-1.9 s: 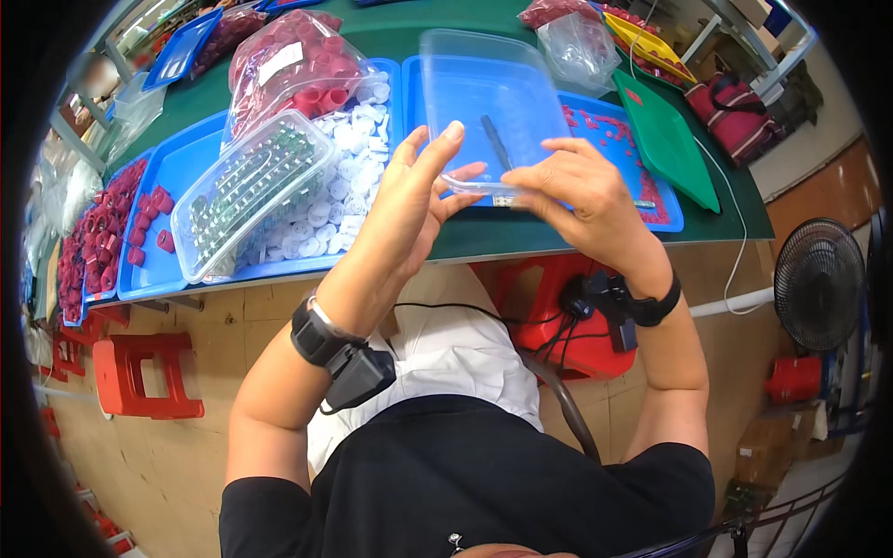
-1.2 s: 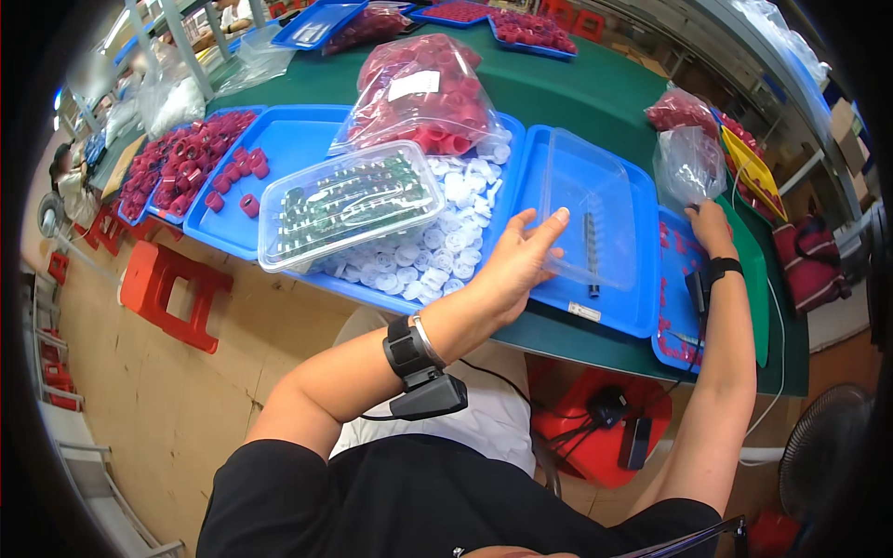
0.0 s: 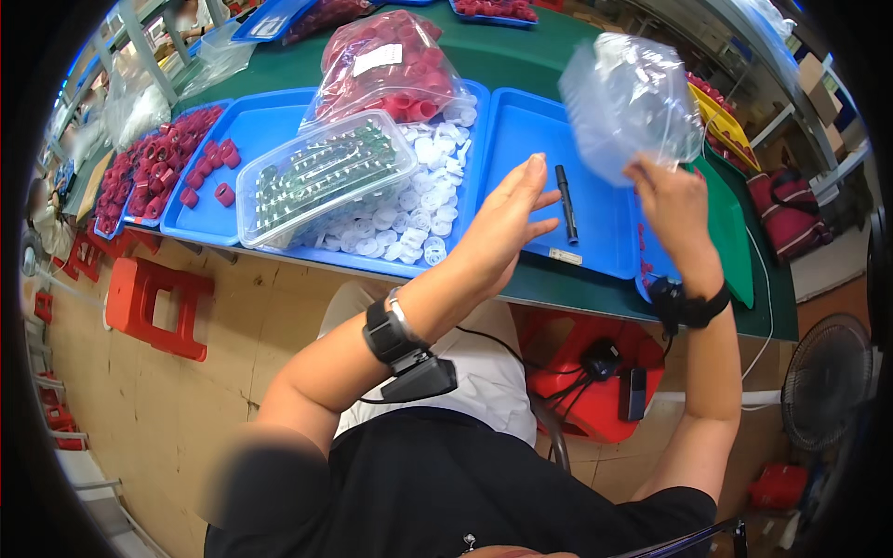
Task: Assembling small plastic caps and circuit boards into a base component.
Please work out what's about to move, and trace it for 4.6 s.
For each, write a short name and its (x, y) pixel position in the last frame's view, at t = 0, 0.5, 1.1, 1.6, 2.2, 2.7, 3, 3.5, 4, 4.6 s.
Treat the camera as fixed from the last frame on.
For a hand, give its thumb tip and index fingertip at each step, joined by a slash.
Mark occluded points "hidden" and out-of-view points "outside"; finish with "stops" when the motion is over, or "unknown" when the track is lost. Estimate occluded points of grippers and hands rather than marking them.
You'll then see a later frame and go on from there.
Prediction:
empty clear plastic container: (621, 123) (659, 137) (649, 137) stops
clear plastic bag: (643, 95) (660, 113) (652, 116) stops
clear container of circuit boards: (326, 181) (326, 181) (338, 176) (365, 182) (470, 396) (473, 425) (474, 444) (486, 450) (487, 453) (470, 429)
clear plastic lid: (325, 174) (325, 174) (335, 167) (355, 177) (457, 405) (455, 438) (442, 464) (428, 483) (410, 495) (416, 454)
left hand: (532, 154)/(540, 165) (343, 242)/(380, 232) (239, 188)/(236, 180) (218, 246)/(234, 191) (418, 302)/(464, 317) (457, 335)/(486, 334) (473, 343)/(498, 362) (484, 348)/(518, 368) (483, 350)/(523, 363) (444, 332)/(495, 347)
right hand: (630, 173)/(636, 165) (662, 157)/(666, 146) (489, 156)/(485, 155) (482, 134)/(463, 133) (475, 330)/(463, 311) (425, 364)/(448, 343) (447, 386)/(455, 376) (476, 403)/(484, 393) (472, 405)/(481, 395) (481, 380)/(490, 351)

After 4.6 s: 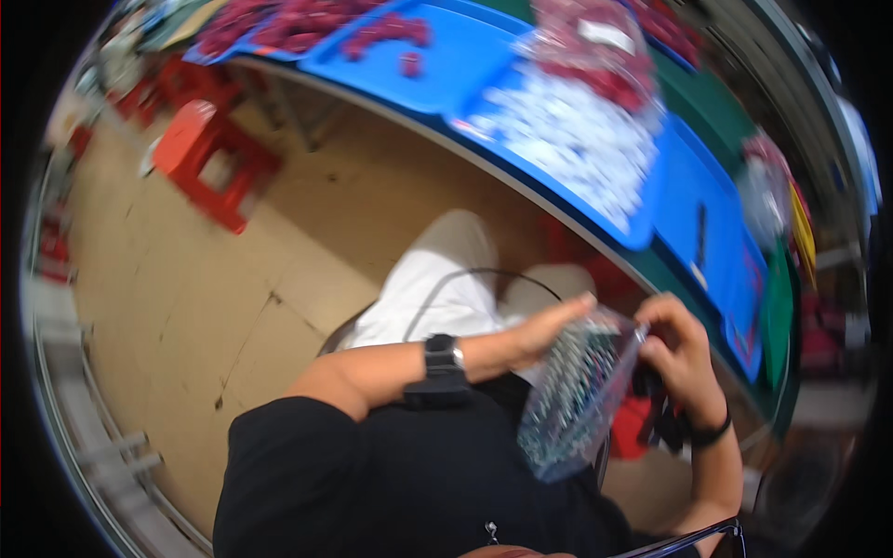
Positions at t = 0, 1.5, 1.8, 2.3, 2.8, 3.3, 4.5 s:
clear container of circuit boards: (572, 393) (548, 354) (549, 353) (552, 355) (568, 351) (642, 343) (734, 182)
clear plastic lid: (589, 395) (805, 254) (804, 264) (792, 325) stops
left hand: (591, 295)/(618, 327) (548, 282)/(569, 299) (551, 279)/(569, 297) (546, 277)/(572, 295) (550, 269)/(577, 288) (580, 283)/(599, 297) (649, 268)/(655, 258)
right hand: (638, 346)/(646, 324) (809, 255)/(813, 263) (802, 253)/(809, 259) (788, 260)/(790, 259) (608, 377)/(595, 359) (705, 366)/(688, 346) (758, 196)/(745, 194)

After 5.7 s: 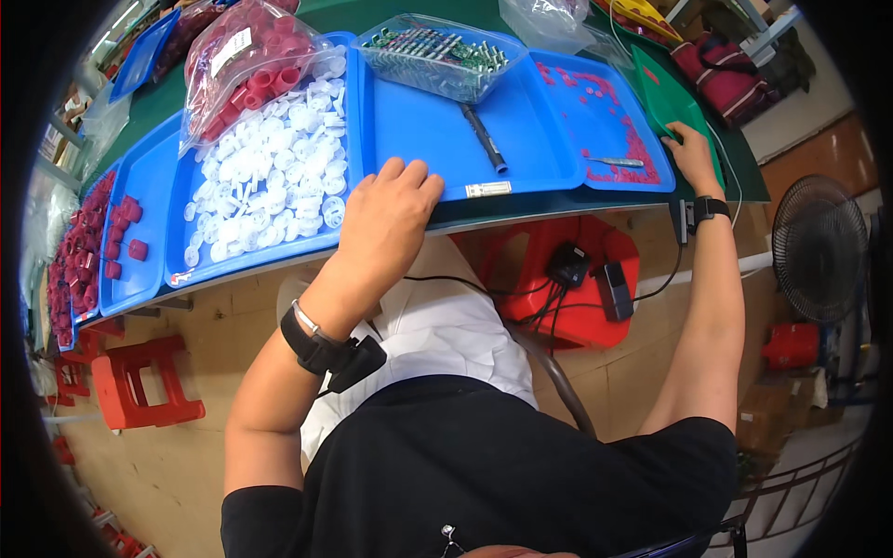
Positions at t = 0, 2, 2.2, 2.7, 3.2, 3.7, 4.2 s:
green tray: (670, 109) (516, 195) (528, 190) (492, 212) (497, 205) hidden hidden
blue tray: (467, 123) (478, 90) (472, 95) (471, 125) (467, 127) (461, 116) (461, 116)
black marker: (483, 137) (483, 137) (483, 137) (483, 137) (483, 137) (483, 137) (528, 80)
left hand: (417, 207)/(427, 200) (434, 145)/(429, 137) (435, 158)/(431, 151) (465, 205)/(468, 194) (473, 214)/(458, 196) (467, 203)/(452, 195) (453, 200)/(456, 189)
right hand: (666, 136)/(669, 124) (425, 255)/(411, 244) (452, 229)/(437, 214) (515, 209)/(539, 173) (523, 193)/(527, 162) (512, 76)/(530, 63) (546, 108)/(550, 97)

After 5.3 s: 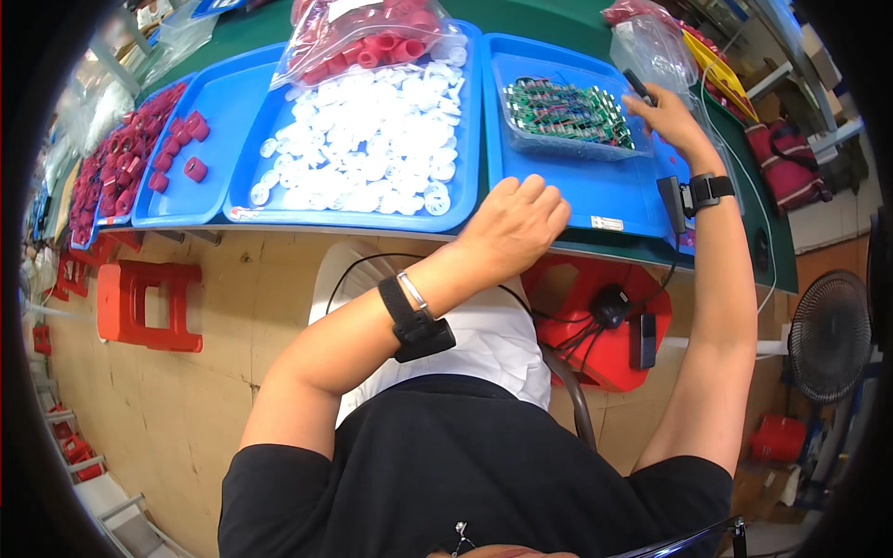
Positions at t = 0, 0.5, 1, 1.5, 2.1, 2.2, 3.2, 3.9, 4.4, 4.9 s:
black marker: (642, 92) (679, 138) (668, 194) (668, 194) (668, 194) (668, 194) (668, 194) (668, 194) (668, 194) hidden
white plastic cap: hidden hidden hidden hidden hidden hidden (451, 281) (455, 283) (462, 293) (459, 306)
small green circuit board with wires: hidden hidden hidden hidden (607, 81) (614, 84) (617, 109) (675, 79) (475, 302) (481, 296)
small green circuit board with wires: hidden hidden hidden hidden hidden hidden hidden (685, 89) (488, 297) (492, 292)
left hand: (549, 224)/(555, 214) (545, 221)/(550, 211) (546, 238)/(563, 212) (360, 129)/(363, 112) (363, 130)/(351, 124) (357, 120)/(343, 120) (453, 278)/(460, 266) (444, 283)/(457, 269) (453, 297)/(463, 282) (462, 308)/(465, 292)
right hand: (624, 102)/(630, 93) (672, 132)/(668, 119) (636, 116)/(633, 106) (610, 111)/(616, 105) (617, 96)/(621, 76) (625, 92)/(627, 72) (627, 103)/(627, 85) (698, 85)/(682, 73) (496, 298)/(490, 281) (499, 297)/(490, 273)

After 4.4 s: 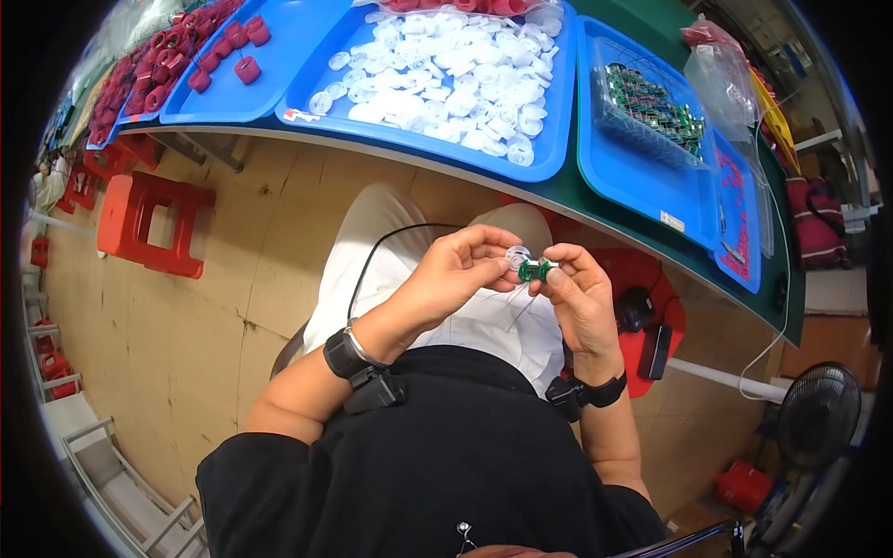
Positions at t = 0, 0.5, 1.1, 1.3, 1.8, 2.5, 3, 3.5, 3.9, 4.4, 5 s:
small green circuit board with wires: (544, 268) (545, 264) (533, 272) (525, 274) (542, 269) (539, 270) (535, 271) (537, 275) (535, 278) (529, 272) (525, 273)
left hand: (509, 260)/(519, 247) (515, 273)/(519, 258) (511, 265)/(517, 252) (508, 265)/(515, 252) (511, 268)/(520, 252) (512, 261)/(520, 256) (513, 268)/(519, 262) (516, 275)/(524, 271) (516, 272)/(524, 268) (512, 265)/(519, 261) (503, 275)/(512, 259)
right hand: (554, 270)/(548, 253) (553, 271)/(546, 245) (528, 281)/(537, 256) (531, 279)/(530, 253) (537, 279)/(542, 256) (533, 278)/(537, 257) (531, 278)/(534, 260) (532, 280)/(533, 267) (535, 280)/(536, 265) (534, 279)/(529, 257) (527, 284)/(525, 263)

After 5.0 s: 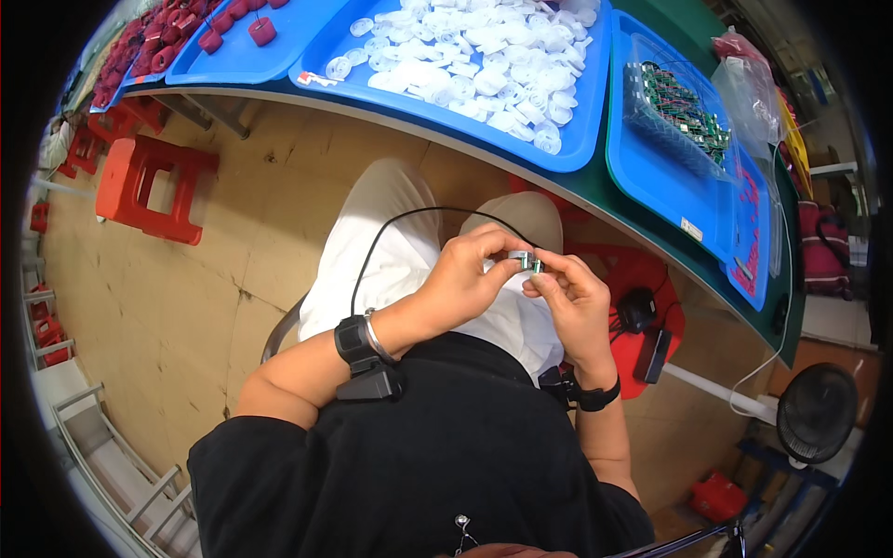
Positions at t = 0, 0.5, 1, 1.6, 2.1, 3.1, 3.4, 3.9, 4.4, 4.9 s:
white plastic cap: (518, 257) (509, 51) (498, 53) (485, 55) stops
small green circuit board with wires: (525, 261) (514, 56) (485, 52) stops
small green circuit board with wires: (537, 265) (559, 271) (564, 275) (570, 273) (560, 265) (566, 263) (561, 260) (543, 260) (540, 276) (588, 279)
left hand: (515, 264)/(526, 249) (502, 71)/(511, 54) (563, 96)/(564, 84) (546, 243)/(550, 242) (543, 261)/(551, 252) (549, 271)/(566, 245) (546, 260)/(555, 235) (538, 267)/(548, 234) (531, 273)/(536, 261) (577, 279)/(615, 262)
right hand: (539, 276)/(538, 254) (566, 277)/(558, 251) (572, 276)/(562, 264) (574, 279)/(577, 264) (566, 268)/(571, 256) (570, 266)/(579, 260) (567, 265)/(575, 258) (553, 270)/(564, 247) (541, 285)/(552, 263) (594, 280)/(600, 252)

